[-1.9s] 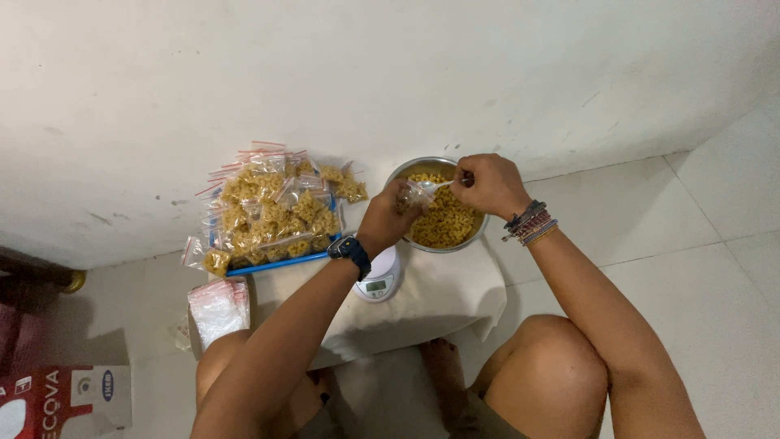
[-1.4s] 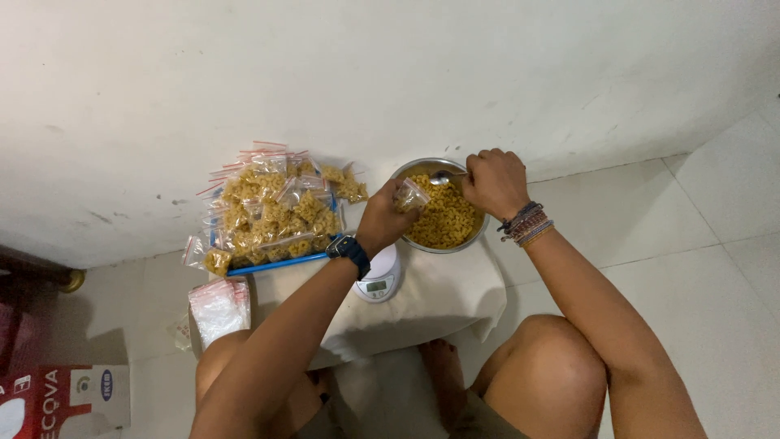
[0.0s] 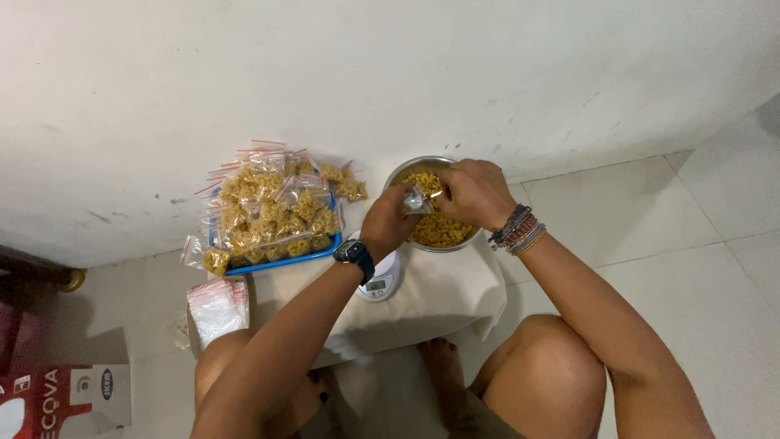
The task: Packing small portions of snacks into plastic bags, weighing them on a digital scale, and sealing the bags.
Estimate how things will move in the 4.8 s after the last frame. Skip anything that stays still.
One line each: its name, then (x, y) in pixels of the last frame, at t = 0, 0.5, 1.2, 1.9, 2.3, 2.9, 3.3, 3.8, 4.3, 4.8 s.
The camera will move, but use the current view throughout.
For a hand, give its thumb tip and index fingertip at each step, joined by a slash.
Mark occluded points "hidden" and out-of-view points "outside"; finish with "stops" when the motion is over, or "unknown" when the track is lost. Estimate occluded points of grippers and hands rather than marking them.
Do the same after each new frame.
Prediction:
metal spoon: (431, 195) (437, 190) (442, 219) (468, 238) stops
small zip bag for snacks: (416, 201) (413, 197) (393, 196) (388, 227) (378, 251) (373, 257) stops
left hand: (420, 210)/(412, 187) (419, 208)/(408, 187) (403, 205)/(397, 184) (399, 236)/(385, 223) (384, 255)/(370, 231) (371, 246)/(357, 229) (356, 231)/(352, 219) (354, 227)/(359, 219) (359, 234)/(364, 227) (358, 235)/(363, 229)
right hand: (443, 189)/(456, 196) (449, 182)/(461, 194) (452, 189)/(463, 194) (398, 208)/(394, 205) (387, 228)/(389, 234) (378, 233)/(387, 239) (380, 236)/(377, 228) (395, 203)/(388, 185) (403, 197)/(397, 180) (404, 196)/(400, 179)

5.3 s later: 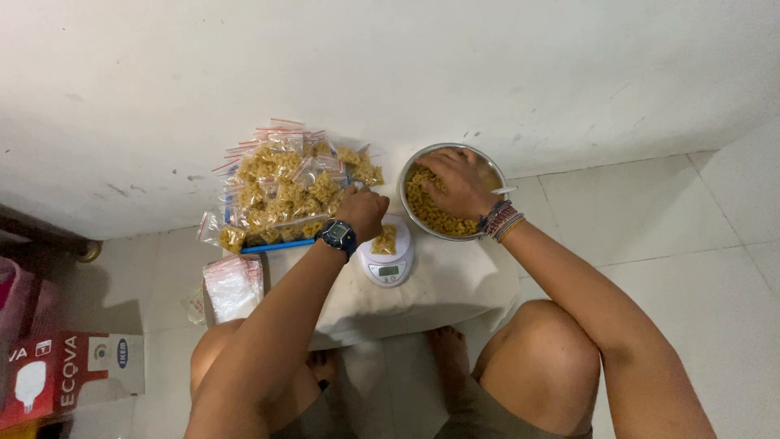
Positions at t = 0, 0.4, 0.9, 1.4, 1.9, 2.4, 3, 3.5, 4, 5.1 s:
small zip bag for snacks: (384, 238) (384, 238) (388, 227) (402, 190) (413, 187) (413, 184) (416, 186) (414, 183) (414, 187) (420, 194)
left hand: (372, 219)/(378, 212) (373, 217)/(378, 211) (379, 212)/(385, 210) (389, 185)/(393, 171) (418, 187)/(422, 180) (418, 182)/(421, 177) (425, 186)/(429, 178) (420, 183)/(423, 178) (422, 188)/(425, 182) (424, 195)/(434, 190)
right hand: (423, 179)/(419, 160) (425, 180)/(419, 161) (419, 194)/(413, 182) (416, 182)/(408, 184) (422, 173)/(418, 169) (429, 164)/(423, 167) (430, 163)/(426, 167) (430, 162)/(428, 157) (431, 173)/(433, 172) (425, 181)/(427, 181)

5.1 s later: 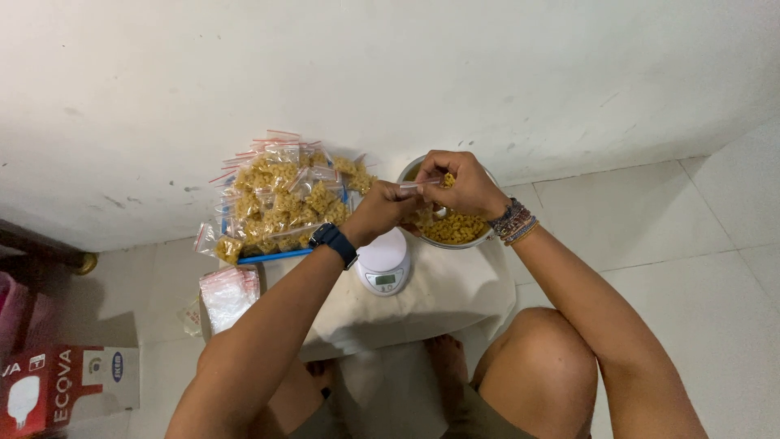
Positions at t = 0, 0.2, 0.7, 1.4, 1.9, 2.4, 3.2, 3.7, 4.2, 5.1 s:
small zip bag for snacks: (417, 200) (417, 200) (423, 199) (421, 183) (338, 155) (303, 144) hidden hidden hidden hidden
left hand: (421, 201)/(430, 196) (425, 205)/(432, 202) (425, 201)/(432, 202) (420, 192)/(427, 192) (345, 149)/(340, 147) (305, 155)/(296, 136) (293, 225)/(290, 223) (237, 287)/(232, 272) (236, 264)/(235, 267) (241, 272)/(236, 272)
right hand: (422, 187)/(424, 186) (420, 183)/(425, 188) (415, 190)/(418, 189) (410, 183)/(412, 167) (421, 173)/(420, 150) (422, 174)/(422, 149) (412, 179)/(407, 154) (412, 180)/(405, 155) (412, 182)/(404, 157) (359, 242)/(346, 224)

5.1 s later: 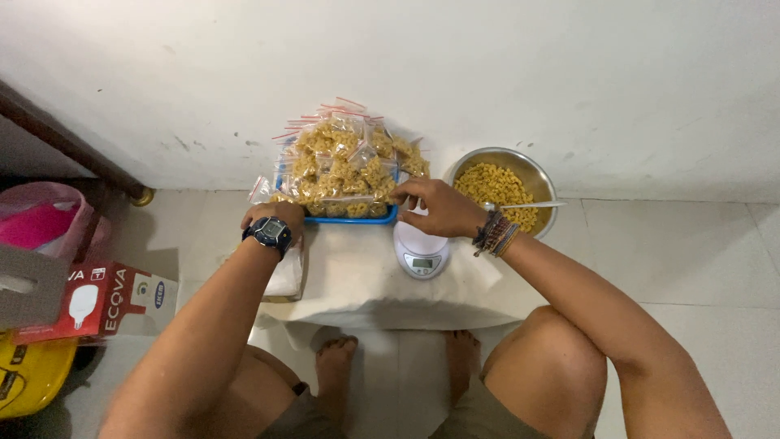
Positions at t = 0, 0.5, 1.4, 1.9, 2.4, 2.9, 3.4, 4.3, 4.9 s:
small zip bag for snacks: hidden hidden hidden hidden (382, 236) (421, 210) (448, 189) (476, 187) (473, 194)
small bunch of empty zip bags: hidden (249, 259) (304, 243) (343, 258) (379, 241) stops
left hand: (287, 226)/(282, 225) (276, 243)/(274, 228) (340, 234)/(340, 218) (362, 234)/(370, 228) (369, 223)/(370, 225) (415, 207)/(412, 201) (450, 196)/(448, 182) (473, 179)/(475, 179) (480, 207)/(486, 171)
right hand: (404, 215)/(394, 197) (350, 231)/(343, 214) (352, 235)/(349, 211) (391, 216)/(386, 194) (422, 219)/(418, 206) (435, 218)/(436, 215) (464, 189)/(461, 187) (486, 190)/(482, 179) (482, 190)/(483, 186)

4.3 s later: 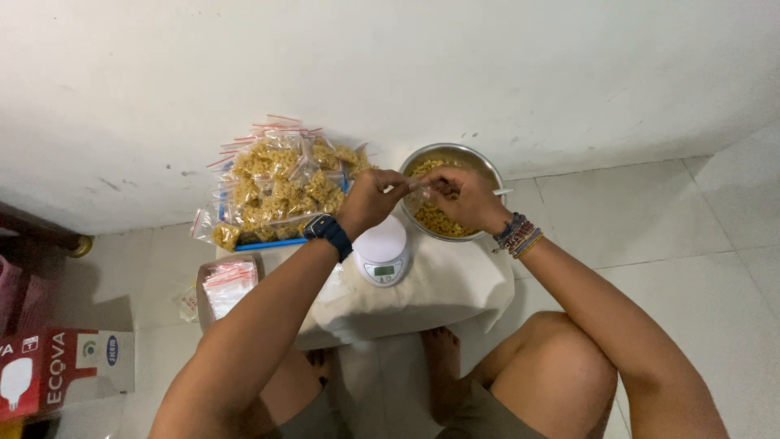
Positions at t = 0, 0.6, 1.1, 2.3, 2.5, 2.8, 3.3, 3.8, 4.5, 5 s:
metal spoon: (501, 191) (501, 191) (501, 191) (463, 203) (468, 192) (479, 176) (466, 173) (480, 162) (465, 209) (481, 184)
small zip bag for snacks: (418, 193) (417, 200) (419, 185) (425, 180) (425, 179) (428, 181) (440, 186) (432, 184) stops
left hand: (413, 186)/(415, 184) (425, 212)/(426, 173) (425, 192)/(421, 169) (441, 191)/(431, 172) (441, 191)/(430, 173) (440, 193)/(430, 174) (448, 198)/(435, 177) (443, 193)/(433, 174) (445, 194)/(431, 170) (445, 196)/(432, 179)
right hand: (428, 194)/(423, 182) (425, 194)/(426, 190) (450, 170)/(450, 173) (474, 197)/(488, 204) (485, 188)/(487, 200) (499, 168)/(499, 182) (473, 170)/(482, 177) (499, 160)/(503, 163) (475, 207)/(484, 214) (500, 173)/(503, 184)

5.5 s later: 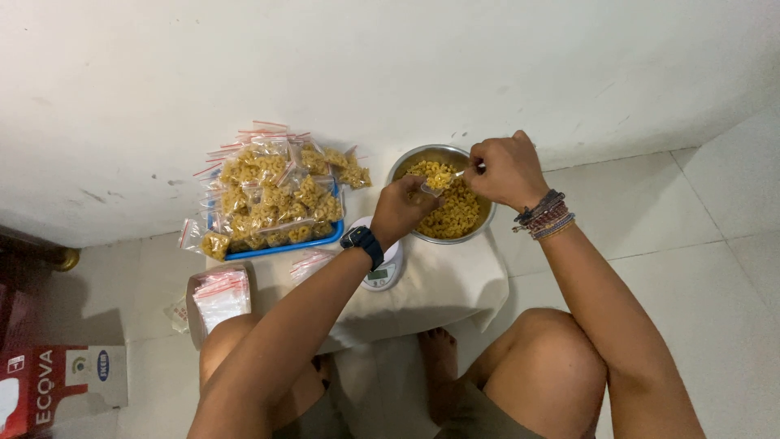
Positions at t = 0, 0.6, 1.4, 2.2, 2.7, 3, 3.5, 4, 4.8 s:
metal spoon: (459, 174) (470, 172) (456, 201) (462, 171) (465, 158) (460, 200) (457, 205) (472, 171) (464, 186)
small zip bag for snacks: (430, 191) (426, 188) (426, 187) (430, 192) (421, 182) (416, 178) (414, 179) (423, 189) (416, 180)
left hand: (440, 200)/(426, 184) (437, 197)/(427, 184) (439, 195)/(427, 179) (444, 201)/(425, 179) (435, 189)/(423, 177) (431, 182)/(418, 172) (432, 182)/(418, 173) (437, 199)/(422, 179) (434, 186)/(421, 173)
right hand: (474, 166)/(477, 172) (486, 167)/(486, 168) (464, 190)/(472, 198) (476, 168)/(476, 168) (482, 156)/(485, 158) (480, 188)/(481, 194) (472, 196)/(479, 204) (494, 165)/(493, 168) (484, 183)/(487, 186)

